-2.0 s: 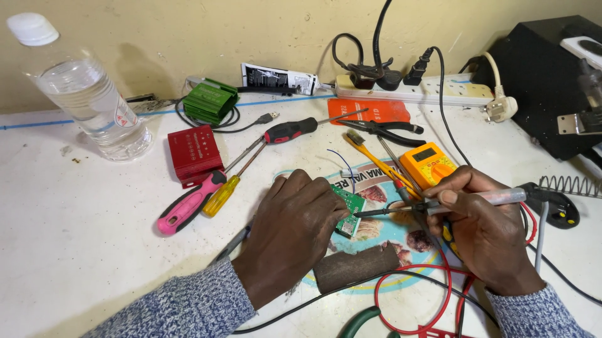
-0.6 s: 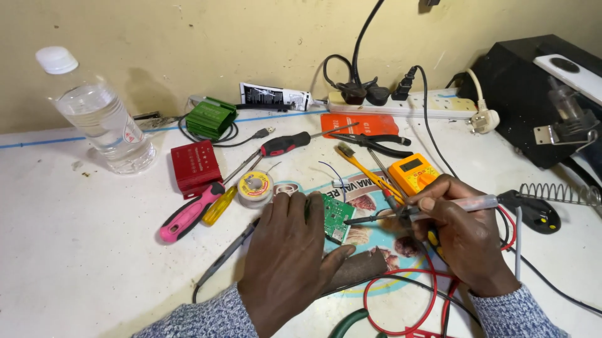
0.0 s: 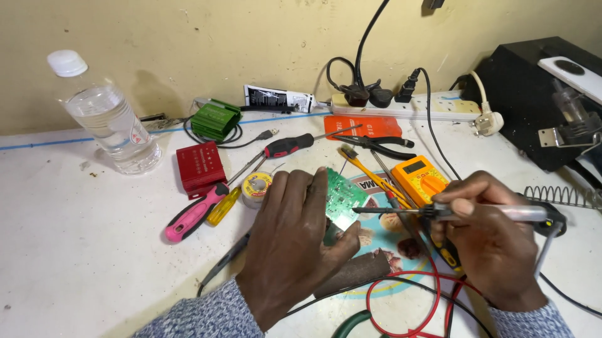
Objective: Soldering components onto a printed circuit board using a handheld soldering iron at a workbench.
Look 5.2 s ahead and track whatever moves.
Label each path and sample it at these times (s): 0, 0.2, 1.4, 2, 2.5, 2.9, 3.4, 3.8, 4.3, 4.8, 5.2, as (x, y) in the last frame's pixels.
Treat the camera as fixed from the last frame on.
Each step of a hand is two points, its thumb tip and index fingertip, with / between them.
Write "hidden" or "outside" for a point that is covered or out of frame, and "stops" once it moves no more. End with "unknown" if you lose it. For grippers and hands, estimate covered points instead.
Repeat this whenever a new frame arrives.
green circuit board: (342, 200) (344, 171) (337, 204) (337, 203) (329, 199) (327, 199) (327, 199) (331, 196) (344, 206) stops
soldering iron with clear handle: (461, 212) (499, 199) (458, 229) (459, 226) (436, 224) (440, 228) (440, 227) (452, 224) (497, 195) (485, 209) (484, 213)
left hand: (356, 224)/(325, 170) (358, 211)/(320, 152) (347, 231)/(328, 177) (350, 228)/(327, 176) (337, 223)/(320, 171) (334, 222)/(319, 170) (334, 222)/(319, 172) (339, 218)/(321, 168) (350, 236)/(336, 185) (350, 230)/(333, 178) (355, 231)/(332, 180)
right hand: (460, 203)/(448, 205) (536, 197)/(519, 192) (465, 236)/(445, 216) (463, 228)/(453, 211) (429, 231)/(436, 212) (428, 233)/(437, 216) (427, 231)/(435, 215) (444, 227)/(452, 212) (522, 202)/(519, 196) (517, 217)/(500, 202) (511, 214)/(494, 201)

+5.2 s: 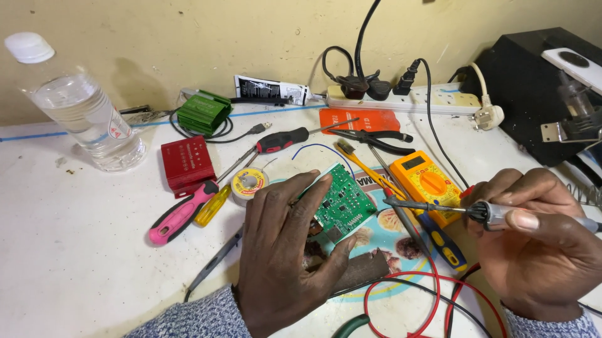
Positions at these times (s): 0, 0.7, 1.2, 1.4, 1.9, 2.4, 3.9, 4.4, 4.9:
green circuit board: (341, 204) (340, 205) (337, 207) (336, 207) (332, 215) stops
soldering iron with clear handle: (493, 215) (486, 214) (477, 223) (472, 224) (478, 210) (476, 213) (440, 221) stops
solder wire spool with yellow label: (249, 185) (249, 185) (249, 185) (249, 185) (272, 197) (295, 208) (315, 235) stops
left hand: (354, 234)/(330, 180) (355, 235)/(325, 180) (352, 235)/(326, 179) (353, 236)/(328, 178) (301, 210)/(288, 164) (306, 212)/(307, 176) (322, 251)/(338, 219) (320, 251)/(339, 221) (318, 247)/(341, 224)
right hand: (524, 218)/(504, 203) (520, 207)/(501, 210) (497, 218)/(485, 208) (493, 224)/(483, 213) (488, 202)/(484, 204) (476, 204)/(475, 205) (432, 208)/(438, 216) (432, 209)/(436, 214) (426, 216)/(427, 213)

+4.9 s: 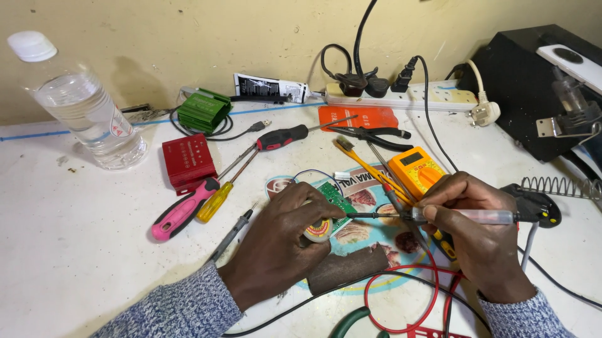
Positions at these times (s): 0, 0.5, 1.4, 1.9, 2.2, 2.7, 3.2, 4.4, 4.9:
green circuit board: (335, 206) (335, 206) (335, 206) (335, 207) (333, 207) (341, 180) (329, 199) (326, 197) (323, 198)
soldering iron with clear handle: (437, 216) (436, 213) (439, 213) (438, 213) (436, 213) (467, 204) (478, 201) (442, 218) (438, 222)
solder wire spool with yellow label: (318, 228) (319, 230) (287, 193) (266, 169) stops
left hand: (320, 240)/(342, 217) (321, 242)/(344, 217) (322, 200)/(301, 159) (350, 231)/(322, 183) (346, 231)/(322, 185) (357, 207)/(332, 152) (336, 225)/(323, 171) (334, 226)/(317, 168) (329, 225)/(314, 168)
right hand: (425, 208)/(426, 205) (430, 198)/(438, 209) (431, 199)/(433, 206) (432, 201)/(436, 206) (431, 200)/(429, 203) (476, 194)/(477, 200) (490, 189)/(488, 195) (431, 210)/(436, 205) (421, 224)/(431, 212)

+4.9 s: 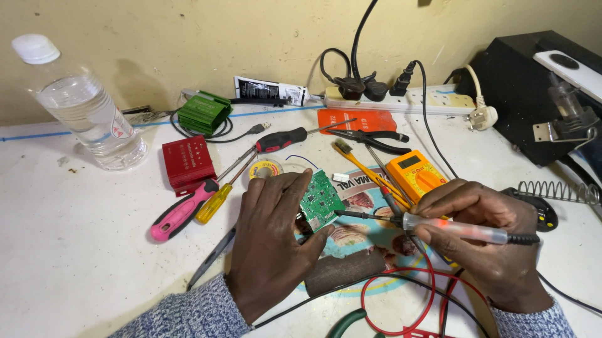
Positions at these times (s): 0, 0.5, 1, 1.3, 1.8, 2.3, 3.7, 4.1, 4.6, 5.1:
soldering iron with clear handle: (433, 226) (448, 222) (470, 197) (451, 215) (438, 225) (453, 205) (403, 239) (403, 239) (402, 240) (393, 242)
left hand: (325, 228)/(311, 171) (338, 221)/(313, 163) (325, 235)/(312, 189) (326, 230)/(311, 172) (326, 229)/(313, 172) (302, 186)/(311, 213) (317, 202)/(319, 196) (319, 201)/(322, 208) (318, 203)/(321, 204) (325, 210)/(326, 197)
right hand: (416, 228)/(426, 216) (431, 230)/(447, 218) (473, 201)/(480, 192) (441, 219)/(455, 209) (423, 233)/(438, 221) (461, 214)/(465, 200) (382, 231)/(394, 222) (379, 230)/(393, 220) (379, 231)/(393, 223) (369, 237)/(387, 227)

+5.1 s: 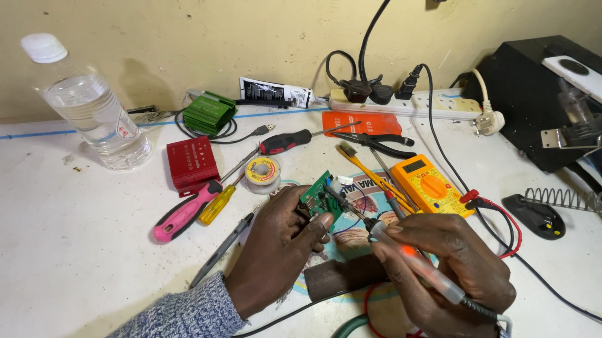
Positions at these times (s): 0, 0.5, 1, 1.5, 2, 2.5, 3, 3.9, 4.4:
green circuit board: (322, 198) (324, 198) (322, 197) (336, 179) (320, 228) (326, 199) (327, 198) (335, 206) (336, 208)
soldering iron with clear handle: (401, 247) (400, 246) (391, 252) (411, 261) (497, 234) (471, 243) (436, 256) (423, 251) (416, 256)
left hand: (331, 213)/(332, 200) (330, 214)/(327, 182) (323, 206)/(317, 177) (323, 191)/(321, 155) (318, 213)/(316, 195) (320, 211)/(316, 196) (321, 212)/(317, 200) (325, 219)/(321, 203) (327, 221)/(324, 209)
right hand: (376, 242)/(395, 232) (377, 238)/(394, 232) (364, 244)/(382, 239) (381, 256)/(414, 257) (495, 225)/(506, 216) (457, 230)/(480, 228) (416, 239)/(439, 238) (398, 245)/(422, 239) (393, 252)/(410, 243)

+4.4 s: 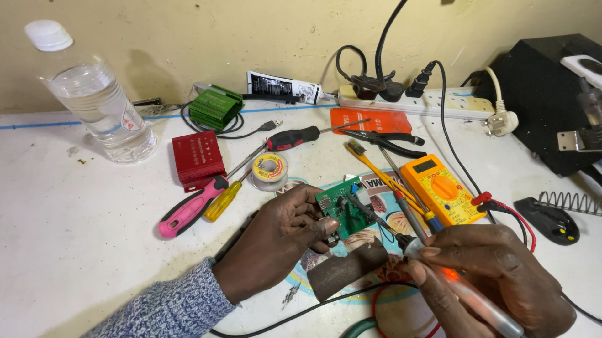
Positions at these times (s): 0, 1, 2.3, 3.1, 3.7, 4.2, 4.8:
green circuit board: (345, 208) (346, 208) (335, 198) (333, 200) (335, 199) (323, 211) (320, 215)
soldering iron with clear handle: (433, 263) (444, 264) outside outside stops
multimeter probe with red lead: (410, 215) (410, 215) (410, 215) (410, 215) (410, 215) (410, 213) (391, 222)
left hand: (336, 222)/(333, 209) (337, 221)/(335, 208) (324, 208)/(330, 202) (324, 215)/(329, 195) (316, 212)/(321, 194) (289, 223)/(315, 187) (231, 180)/(233, 191)
right hand: (407, 257)/(426, 249) (416, 255)/(437, 248) outside outside (571, 192)/(569, 207) (416, 234)/(417, 225) (394, 238)/(390, 215)

